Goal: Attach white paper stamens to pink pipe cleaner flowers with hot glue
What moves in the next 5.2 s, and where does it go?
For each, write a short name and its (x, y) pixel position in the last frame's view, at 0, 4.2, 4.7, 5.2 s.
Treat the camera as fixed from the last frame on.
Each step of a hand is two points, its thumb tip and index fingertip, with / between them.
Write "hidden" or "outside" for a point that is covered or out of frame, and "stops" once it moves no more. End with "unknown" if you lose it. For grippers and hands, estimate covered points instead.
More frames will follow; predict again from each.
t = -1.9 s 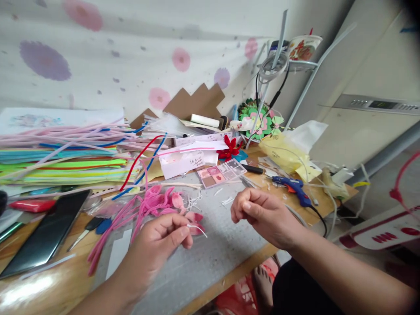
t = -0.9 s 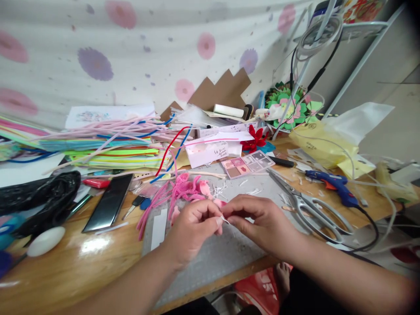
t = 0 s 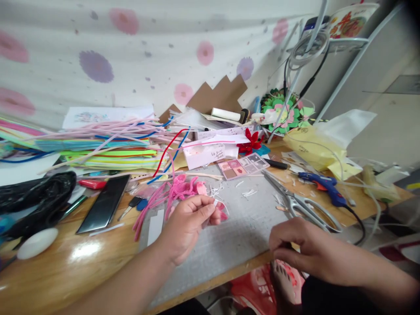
white paper strip: (219, 203) (212, 207) (212, 185) (201, 178)
large silver scissors: (297, 202) hidden (259, 230) (277, 216)
left hand: (216, 206)/(216, 205) (216, 206)/(209, 209) (216, 184)/(210, 187) (204, 180)/(199, 185)

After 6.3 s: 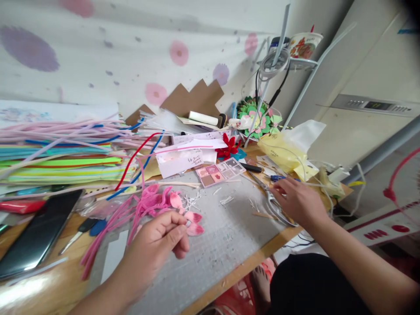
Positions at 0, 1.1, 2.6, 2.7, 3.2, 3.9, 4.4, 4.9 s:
thin white paper stamen: hidden hidden (190, 225) (190, 226) (192, 222) (195, 232) (204, 238) (203, 237)
blue hot glue gun: (281, 179) (281, 179) (281, 179) (281, 179) (281, 179) (281, 179) (290, 184) (298, 177)
left hand: (186, 222)/(187, 229) (182, 219)/(181, 226) (192, 229)/(188, 234) (193, 230)/(188, 233) (187, 225)/(184, 232) (189, 233)/(192, 240) (189, 237)/(196, 238) (188, 236)/(195, 237)
right hand: (268, 190)/(269, 190) (234, 189)/(232, 190) (201, 223)/(201, 231) (201, 223)/(201, 231) (217, 207)/(216, 212) (203, 233)/(197, 236) (291, 185)/(296, 191) (298, 185)/(300, 187)

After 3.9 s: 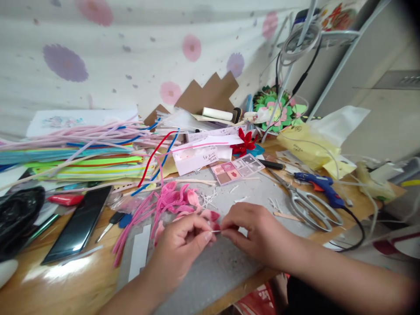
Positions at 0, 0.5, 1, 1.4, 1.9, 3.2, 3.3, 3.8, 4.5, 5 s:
white paper strip: hidden (213, 225) (210, 223) (208, 224) (211, 234) (208, 226) (209, 224) (206, 224) stops
thin white paper stamen: (216, 231) (227, 239) (225, 238) (224, 240) (229, 253) (225, 243) (226, 240) (223, 239) (216, 221) (211, 226)
blue hot glue gun: (323, 185) (324, 183) (336, 175) (285, 212) (262, 217) (329, 176) (323, 174) (310, 185) stops
left hand: (211, 232)/(213, 239) (211, 237)/(218, 239) (210, 236)/(217, 237) (213, 238)/(219, 238) (215, 249)/(226, 250) (206, 239)/(215, 242) (206, 238)/(215, 240) (207, 237)/(216, 239) (204, 235)/(213, 234) (205, 226)/(204, 227)
right hand: (225, 234)/(219, 235) (323, 184)/(330, 191) (334, 185)/(337, 187) (285, 241)/(280, 224) (265, 245)/(271, 238) (321, 184)/(331, 189) (316, 183)/(319, 186) (279, 195)/(273, 188) (217, 223)/(223, 230) (215, 230)/(220, 239)

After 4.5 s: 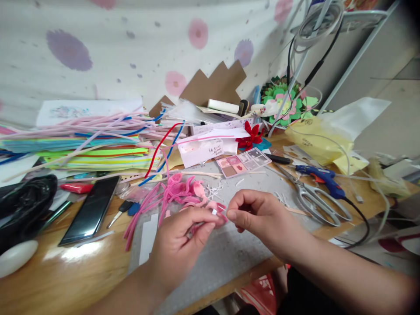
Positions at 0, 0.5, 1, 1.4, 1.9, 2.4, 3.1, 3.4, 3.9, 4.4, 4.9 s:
white paper strip: (215, 212) (212, 212) (211, 216) (213, 220) hidden hidden (217, 233) (218, 233) hidden hidden hidden
thin white paper stamen: (224, 212) (218, 216) (216, 216) (217, 217) (220, 238) (220, 238) (221, 241) (222, 244) (220, 242) (218, 230) hidden
left hand: (211, 225)/(221, 224) (212, 216)/(211, 217) (214, 218)/(211, 224) (214, 223)/(210, 229) (216, 233)/(214, 237) (217, 234)/(214, 237) (217, 234)/(213, 239) (217, 235)/(213, 240) (213, 235)/(212, 239) (214, 235)/(215, 238) (212, 236)/(218, 244)
right hand: (225, 213)/(231, 220) (222, 220)/(228, 229) (220, 219)/(224, 227) (221, 220)/(218, 220) (220, 221)/(219, 222) (222, 229)/(219, 227) (221, 225)/(222, 235) (219, 235)/(219, 236) (217, 237)/(218, 231) (216, 233)/(216, 229) (224, 231)/(216, 236)

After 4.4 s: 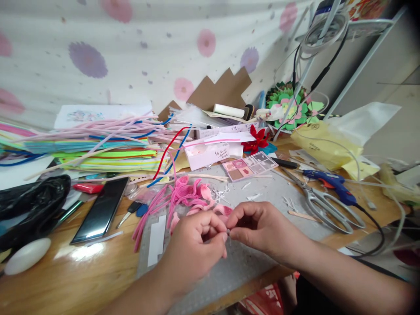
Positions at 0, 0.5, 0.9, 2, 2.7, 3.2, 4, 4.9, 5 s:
white paper strip: hidden hidden (227, 227) hidden hidden (216, 245) (215, 243) (221, 249) (221, 246)
thin white paper stamen: (228, 232) hidden hidden hidden hidden (231, 229) (228, 223) (232, 225) (232, 224)
left hand: (224, 237)/(225, 240) (222, 237)/(228, 246) (225, 228)/(222, 236) (226, 232)/(225, 237) (229, 228)/(227, 238) (227, 224)/(226, 236) (226, 218)/(226, 229) (226, 224)/(229, 234) (226, 224)/(228, 234)
right hand: (227, 235)/(227, 231) (234, 233)/(226, 238) (236, 228)/(224, 237) (232, 229)/(227, 235) (230, 230)/(227, 235) (254, 202)/(251, 210) (258, 243)/(250, 259) (237, 219)/(237, 218) (250, 212)/(250, 214)

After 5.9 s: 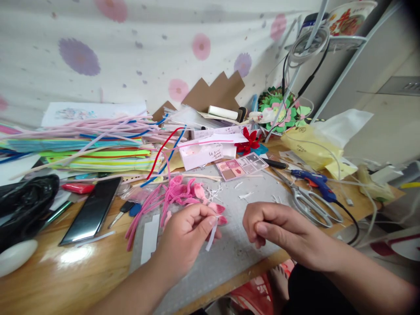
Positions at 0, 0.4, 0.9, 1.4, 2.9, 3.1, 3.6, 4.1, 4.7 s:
white paper strip: (212, 236) (213, 236) (219, 241) (215, 244) (206, 247) (213, 242) hidden hidden hidden
left hand: (217, 216)/(221, 222) (218, 219)/(220, 226) (218, 219)/(219, 232) (219, 218)/(217, 231) (213, 221)/(209, 230) (215, 220)/(213, 230) (216, 220)/(214, 231) (213, 228)/(215, 236) (216, 231)/(219, 239)
right hand: (255, 226)/(262, 247) (238, 223)/(237, 226) (225, 218)/(220, 222) (225, 223)/(216, 226) (220, 222)/(211, 226) (225, 219)/(218, 224) (225, 216)/(220, 219) (222, 222)/(218, 228) (220, 230)/(226, 231)

